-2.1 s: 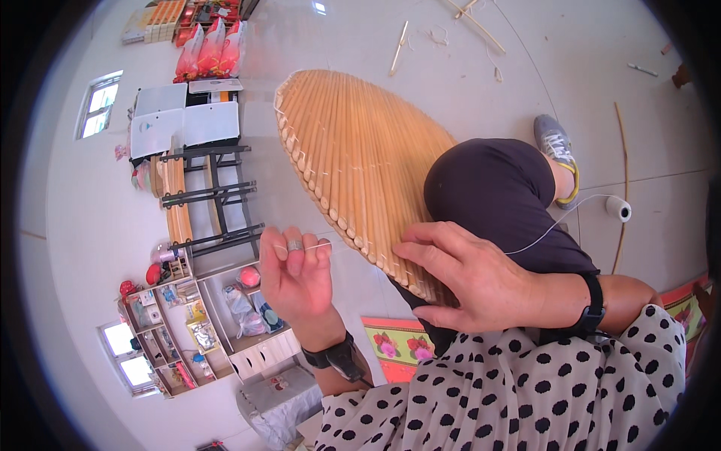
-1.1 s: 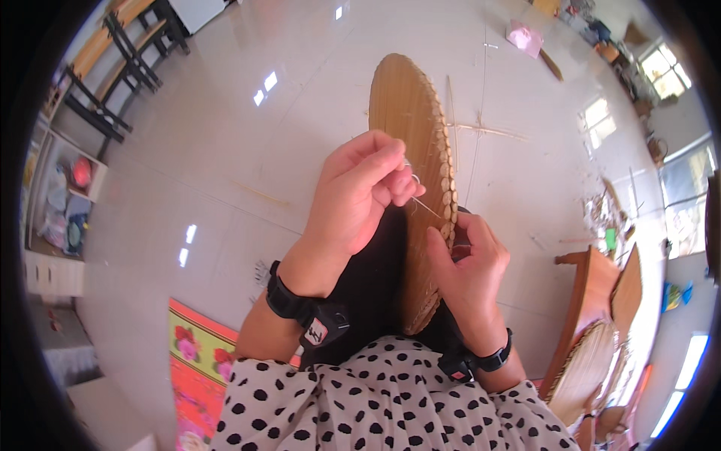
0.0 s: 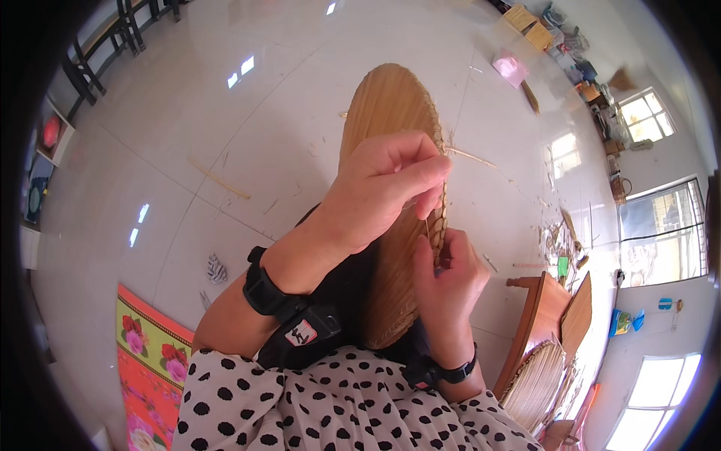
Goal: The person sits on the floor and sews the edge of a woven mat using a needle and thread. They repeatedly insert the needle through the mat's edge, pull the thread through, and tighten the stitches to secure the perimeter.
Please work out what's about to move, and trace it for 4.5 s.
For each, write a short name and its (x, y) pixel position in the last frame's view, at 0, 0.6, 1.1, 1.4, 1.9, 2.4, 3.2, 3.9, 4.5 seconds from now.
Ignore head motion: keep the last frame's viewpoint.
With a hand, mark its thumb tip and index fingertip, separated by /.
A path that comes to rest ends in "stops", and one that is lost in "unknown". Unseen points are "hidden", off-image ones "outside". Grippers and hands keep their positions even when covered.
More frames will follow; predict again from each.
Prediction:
metal sewing needle: (427, 225) (419, 210) (318, 231) (316, 225) hidden hidden (428, 312) (421, 310) (420, 289)
white sewing thread: hidden (392, 199) (366, 235) (366, 232) (324, 222) (381, 246) (425, 253) (423, 248) (428, 247)
left hand: (446, 160)/(434, 183) (404, 167)/(392, 176) (239, 206)/(235, 195) (304, 237)/(302, 230) (254, 242)/(254, 243) (396, 319)/(407, 318) (422, 308)/(430, 303) (424, 302)/(416, 297) (422, 297)/(418, 275)
right hand: (419, 239)/(435, 242) (419, 241)/(438, 235) (449, 257)/(455, 247) (470, 277)/(472, 272) (464, 304)/(466, 301) (421, 319)/(436, 314) (423, 318)/(438, 310) (418, 314)/(434, 309) (424, 302)/(427, 296)

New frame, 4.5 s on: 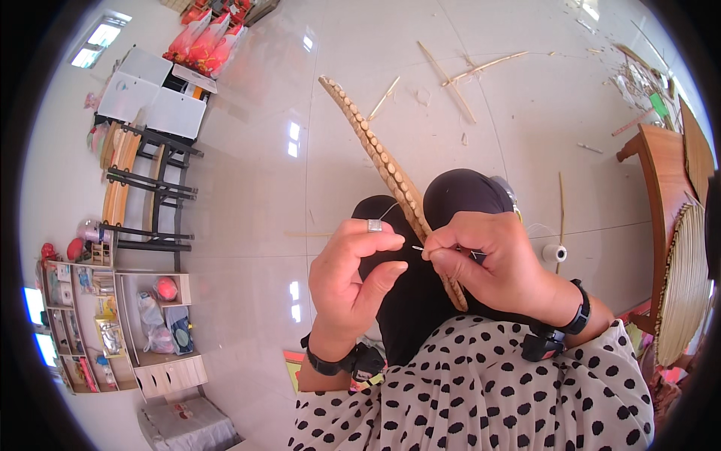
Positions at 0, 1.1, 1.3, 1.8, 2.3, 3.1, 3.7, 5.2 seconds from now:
metal sewing needle: (419, 248) hidden hidden (410, 260) (411, 263) (413, 264) hidden (418, 256)
left hand: (410, 257)/(395, 240) (416, 269)/(403, 268) (416, 270)/(401, 271) (404, 262)/(401, 251) (410, 263)/(406, 254) (410, 268)/(412, 256) (419, 261)/(408, 260) (394, 264)/(394, 242)
right hand: (432, 257)/(431, 250) (424, 275)/(423, 271) (423, 279)/(421, 276) (427, 267)/(423, 264) (423, 269)/(418, 268) (430, 267)/(429, 261) (426, 272)/(423, 268) (439, 258)/(437, 252)

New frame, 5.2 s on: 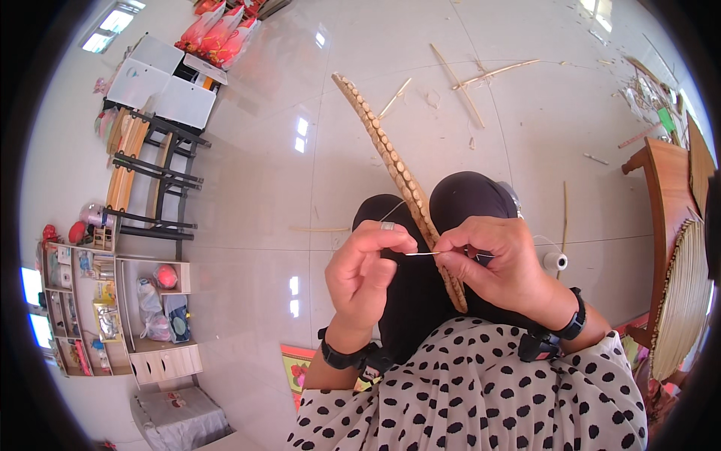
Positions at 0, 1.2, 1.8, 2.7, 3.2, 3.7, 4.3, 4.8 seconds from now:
metal sewing needle: (422, 254) (454, 280) hidden hidden hidden hidden hidden hidden
white sewing thread: (391, 211) hidden hidden hidden hidden (351, 226) stops
left hand: (399, 259)/(400, 239) (453, 286)/(437, 271) (410, 268)/(403, 254) (345, 243)/(347, 240) stops
right hand: (442, 257)/(441, 250) (464, 289)/(468, 280) (541, 229)/(542, 227) (565, 263)/(565, 263) (562, 265)/(562, 266) (561, 265)/(563, 263) (564, 262)/(565, 263) (556, 263)/(557, 265)

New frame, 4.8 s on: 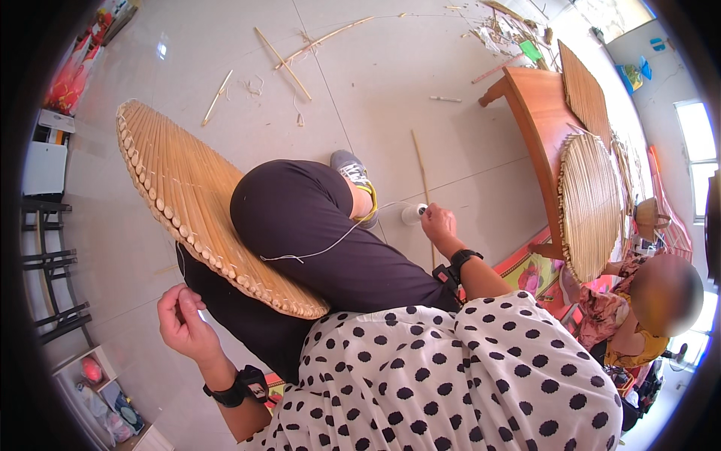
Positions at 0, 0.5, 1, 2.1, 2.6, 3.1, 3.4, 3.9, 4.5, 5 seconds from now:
metal sewing needle: hidden hidden (353, 243) hidden (192, 280) (198, 273) (200, 270) stops
white thread spool: (413, 214) (416, 214) (416, 214) (416, 214) (416, 214) (416, 214) (416, 214) (416, 214) (415, 214) (463, 220)
white sewing thread: (181, 262) (185, 258) (168, 280) (158, 292) (190, 253) stops
left hand: (181, 291)/(182, 286) (170, 302)/(172, 296) (232, 319)/(214, 309) (239, 304)/(229, 300) (160, 283)/(166, 281) (169, 274)/(174, 274) (171, 272)/(175, 270) stops
right hand: (425, 213)/(428, 214) (430, 196)/(430, 197) (364, 221)/(371, 223) (266, 303)/(263, 299) (435, 194)/(436, 194) (433, 210)/(435, 209) (433, 211)/(434, 211) (428, 213)/(430, 214) (415, 225)/(424, 204) (455, 223)/(469, 219)

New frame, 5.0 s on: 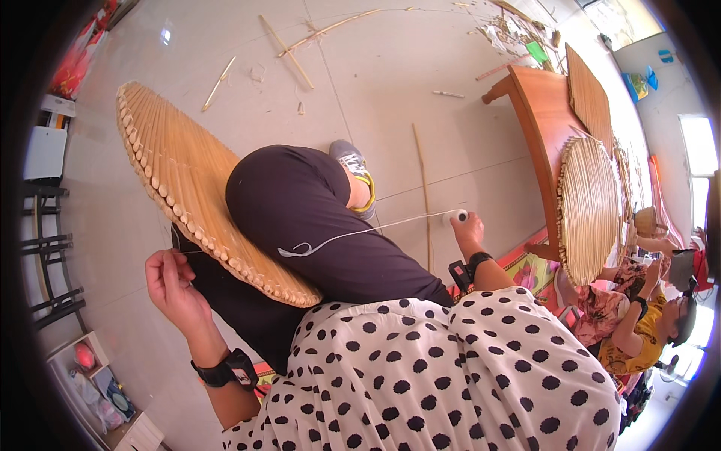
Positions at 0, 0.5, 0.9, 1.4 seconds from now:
metal sewing needle: (191, 253) (200, 251) (220, 287) (209, 310)
white thread spool: (460, 216) (453, 223) (380, 315) (380, 315)
white sewing thread: (178, 239) (203, 223) (172, 251) (161, 267)
left hand: (164, 253)/(170, 254) (179, 251)/(182, 251) (211, 285)/(202, 287) (200, 308)/(192, 312)
right hand: (451, 219)/(466, 215) (462, 205)/(475, 191) (375, 152)/(366, 118) (409, 116)/(409, 47)

